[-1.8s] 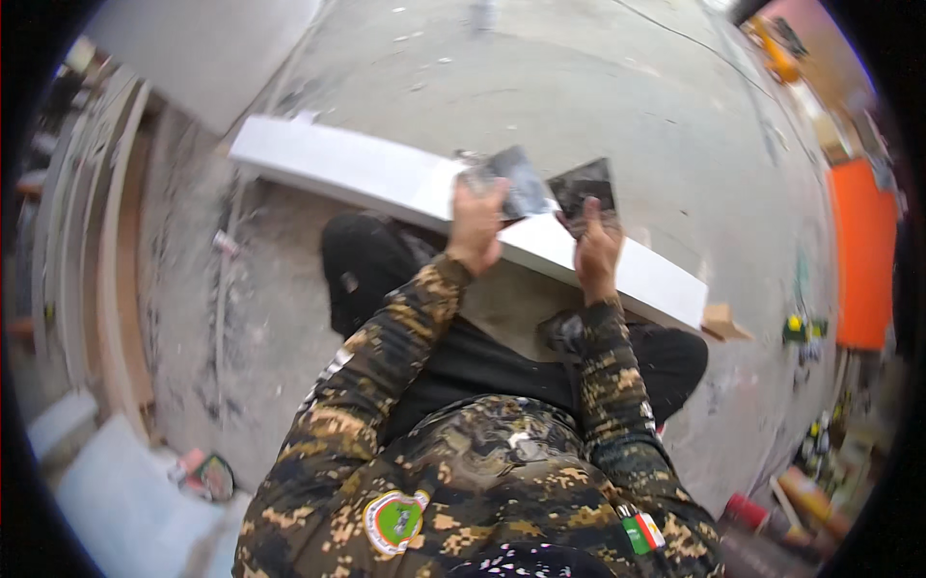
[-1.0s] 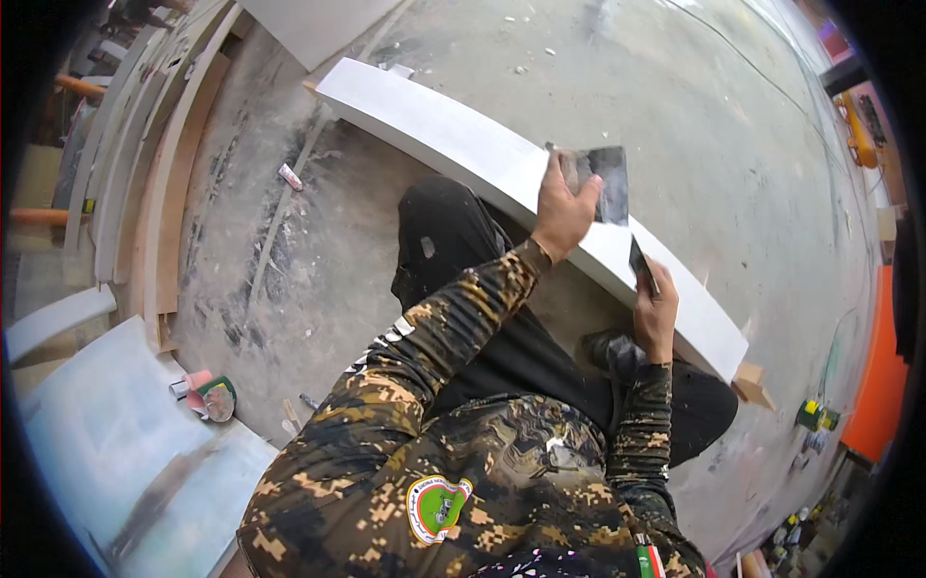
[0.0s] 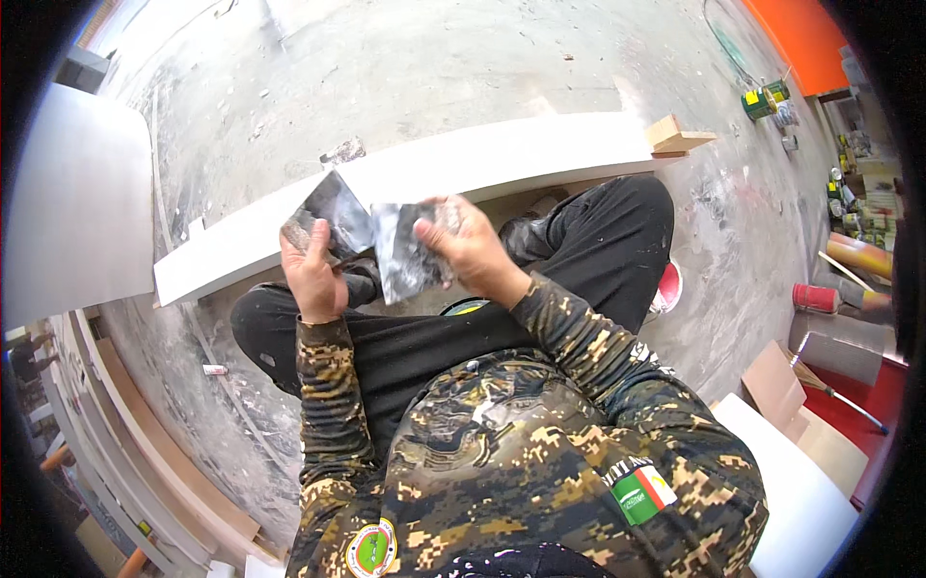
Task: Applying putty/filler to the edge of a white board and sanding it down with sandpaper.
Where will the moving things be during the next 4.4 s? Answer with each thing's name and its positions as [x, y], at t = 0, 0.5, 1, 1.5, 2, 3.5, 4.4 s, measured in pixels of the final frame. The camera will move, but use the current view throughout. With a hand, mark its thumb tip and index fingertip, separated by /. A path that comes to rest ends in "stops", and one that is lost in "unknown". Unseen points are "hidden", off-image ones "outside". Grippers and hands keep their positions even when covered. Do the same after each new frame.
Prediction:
wide metal putty scraper with taped grip: [333, 218] [340, 244] [319, 178] [411, 222] hidden [414, 197] [369, 224]
metal putty scraper: [411, 247] [405, 272] [597, 186] [596, 181] [590, 180] [704, 255] hidden
left hand: [324, 224]/[307, 203] [314, 250]/[296, 225] [315, 189]/[315, 173] [422, 246]/[424, 219] [399, 197]/[393, 176] [393, 196]/[398, 179] [343, 218]/[354, 204]
right hand: [420, 221]/[416, 211] [409, 275]/[415, 262] [614, 182]/[612, 172] [615, 175]/[609, 166] [613, 176]/[607, 166] [704, 262]/[703, 251] [576, 244]/[572, 247]

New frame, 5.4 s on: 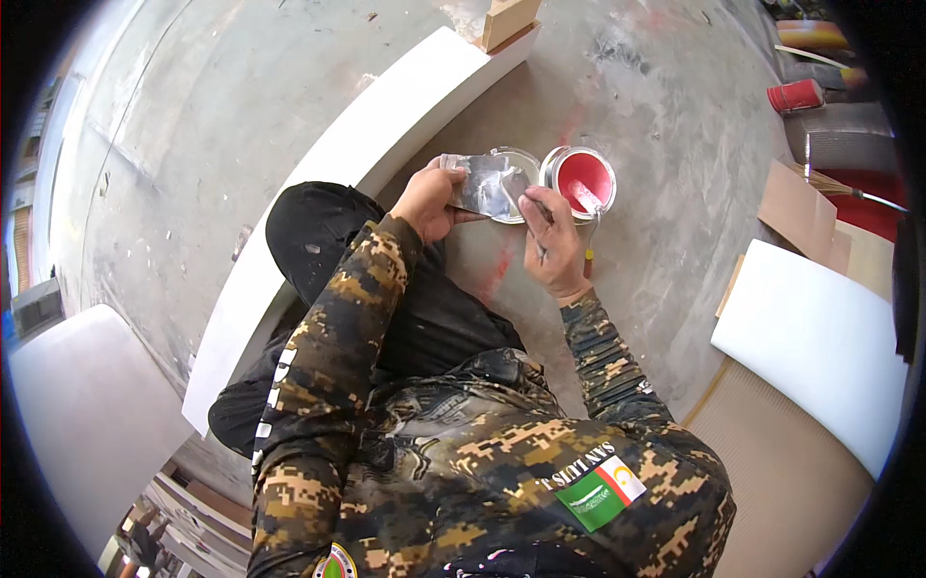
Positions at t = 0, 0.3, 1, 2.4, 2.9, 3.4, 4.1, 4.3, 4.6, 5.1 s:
wide metal putty scraper with taped grip: [476, 185] [480, 181] [253, 204] [200, 491] [214, 510] [202, 516] [201, 517] [200, 519] [198, 522] [198, 529]
metal putty scraper: [532, 211] [519, 199] [541, 160] [189, 407] [191, 407] hidden hidden hidden hidden hidden
left hand: [464, 168]/[472, 161] [464, 169]/[471, 154] [223, 231]/[230, 197] [207, 498]/[207, 496] [223, 523]/[223, 523] [211, 531]/[211, 530] [209, 531]/[207, 531] unknown
right hand: [529, 228]/[517, 197] [517, 233]/[500, 209] [542, 170]/[542, 142] [190, 396]/[198, 414] [183, 400]/[193, 412] [188, 406]/[197, 413] stops

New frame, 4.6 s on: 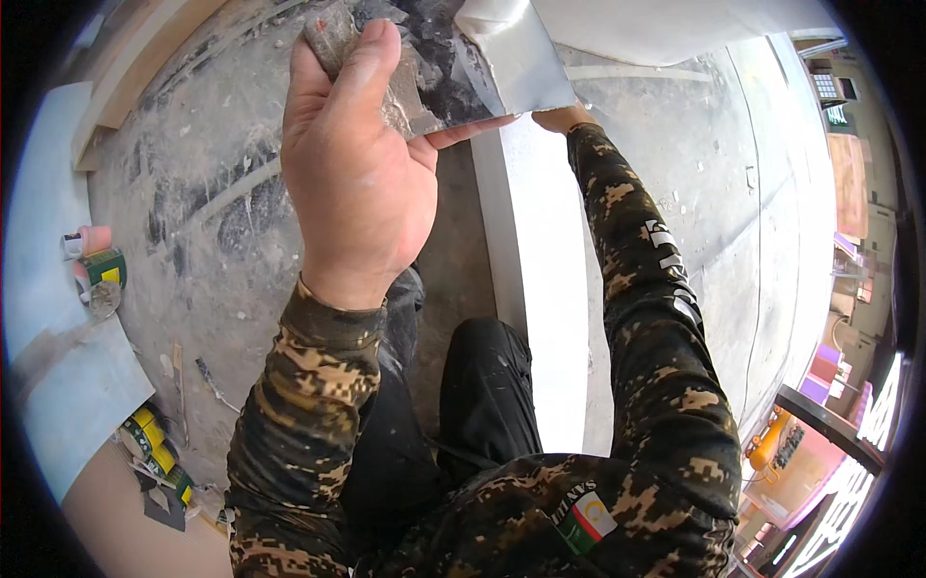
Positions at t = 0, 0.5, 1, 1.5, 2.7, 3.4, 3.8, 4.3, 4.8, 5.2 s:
wide metal putty scraper with taped grip: [443, 58] [437, 64] [463, 69] [437, 64] hidden hidden hidden [435, 79] [454, 108] [459, 117]
metal putty scraper: hidden hidden hidden [535, 115] hidden hidden hidden [520, 130] [544, 160] [529, 134]
right hand: [542, 102]/[523, 93] [538, 101]/[523, 91] [538, 98]/[522, 91] [546, 114]/[538, 108] [531, 92]/[515, 85] [524, 90]/[507, 81] [531, 92]/[510, 81] [540, 135]/[514, 132] [538, 181]/[529, 166] [528, 148]/[509, 136]

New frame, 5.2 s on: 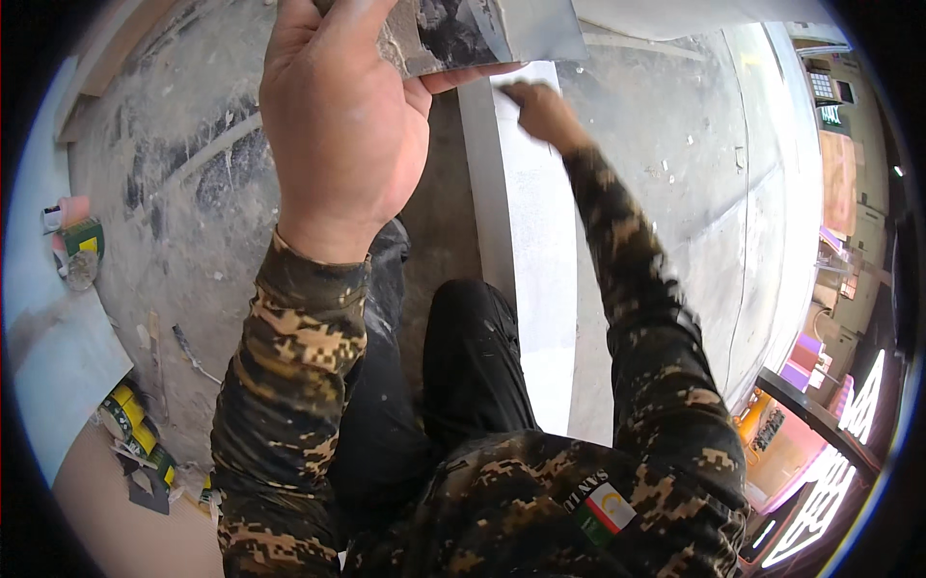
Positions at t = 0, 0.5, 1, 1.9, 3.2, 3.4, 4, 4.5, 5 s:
wide metal putty scraper with taped grip: [451, 20] [452, 44] [504, 105] [435, 203] [425, 237] [431, 225] [513, 250] [499, 172] [341, 66]
metal putty scraper: [511, 91] [498, 131] [529, 179] [501, 258] [509, 212] [507, 303] [552, 294] [530, 240] [522, 63]
left hand: outside outside [453, 3]/outside [409, 164]/[433, 114] [378, 217]/[407, 189] [392, 213]/[408, 178] [494, 242]/[503, 215] [481, 166]/[477, 140] [293, 75]/[272, 37]
right hand: [510, 105]/[491, 94] [512, 139]/[491, 137] [524, 199]/[515, 186] [514, 260]/[508, 259] [525, 219]/[509, 210] [514, 307]/[509, 304] [556, 296]/[565, 276] [547, 255]/[526, 234] [541, 76]/[522, 58]

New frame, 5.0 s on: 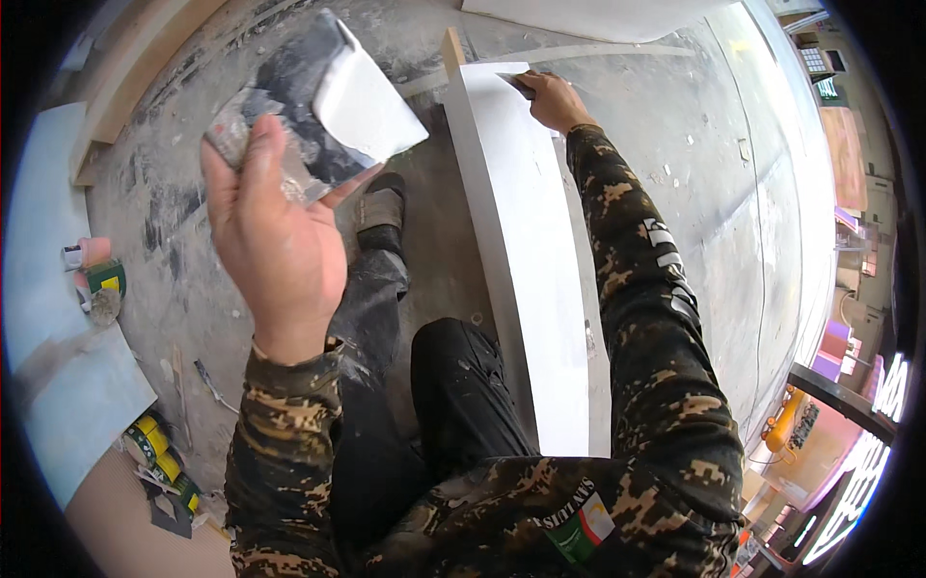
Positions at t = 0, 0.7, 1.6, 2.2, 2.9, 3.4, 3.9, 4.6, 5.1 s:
wide metal putty scraper with taped grip: [315, 110] [319, 79] [387, 95] [343, 96] [347, 108] [406, 163] [416, 196] [452, 228] [431, 237]
metal putty scraper: [518, 84] [523, 81] [530, 125] [538, 68] [529, 109] [551, 266] [557, 213] [547, 193] [559, 353]
left hand: [271, 124]/[254, 89] [241, 85]/[242, 55] [318, 72]/[309, 26] [271, 76]/[275, 33] [269, 100]/[277, 48] [355, 143]/[336, 84] [375, 192]/[358, 141] [423, 215]/[397, 149] [408, 240]/[394, 186]
right hand: [537, 95]/[518, 78] [539, 85]/[520, 71] [544, 138]/[525, 114] [547, 75]/[528, 62] [553, 115]/[526, 110] [565, 264]/[547, 263] [565, 223]/[552, 199] [565, 202]/[545, 189] [573, 346]/[559, 337]

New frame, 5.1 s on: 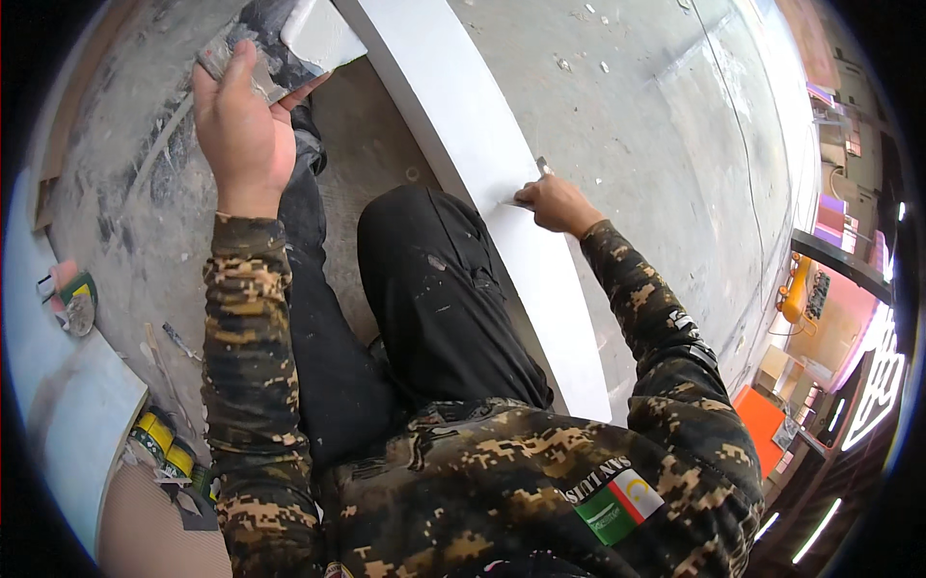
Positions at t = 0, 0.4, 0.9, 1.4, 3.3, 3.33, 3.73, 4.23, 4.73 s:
metal putty scraper: [521, 202] [498, 118] [492, 80] [540, 216] [511, 154] [507, 156] [475, 87] [507, 178] [521, 157]
left hand: [250, 40]/[244, 19] [235, 56]/[229, 39] [241, 45]/[240, 26] [243, 49]/[240, 28] [247, 40]/[247, 26] [244, 42]/[244, 26] [248, 41]/[249, 23] [245, 51]/[240, 27] [243, 44]/[244, 27]
right hand: [533, 190]/[516, 186] [507, 131]/[489, 109] [506, 81]/[484, 74] [547, 216]/[533, 210] [513, 149]/[495, 133] [516, 152]/[498, 137] [499, 90]/[489, 87] [511, 184]/[497, 178] [530, 154]/[512, 137]

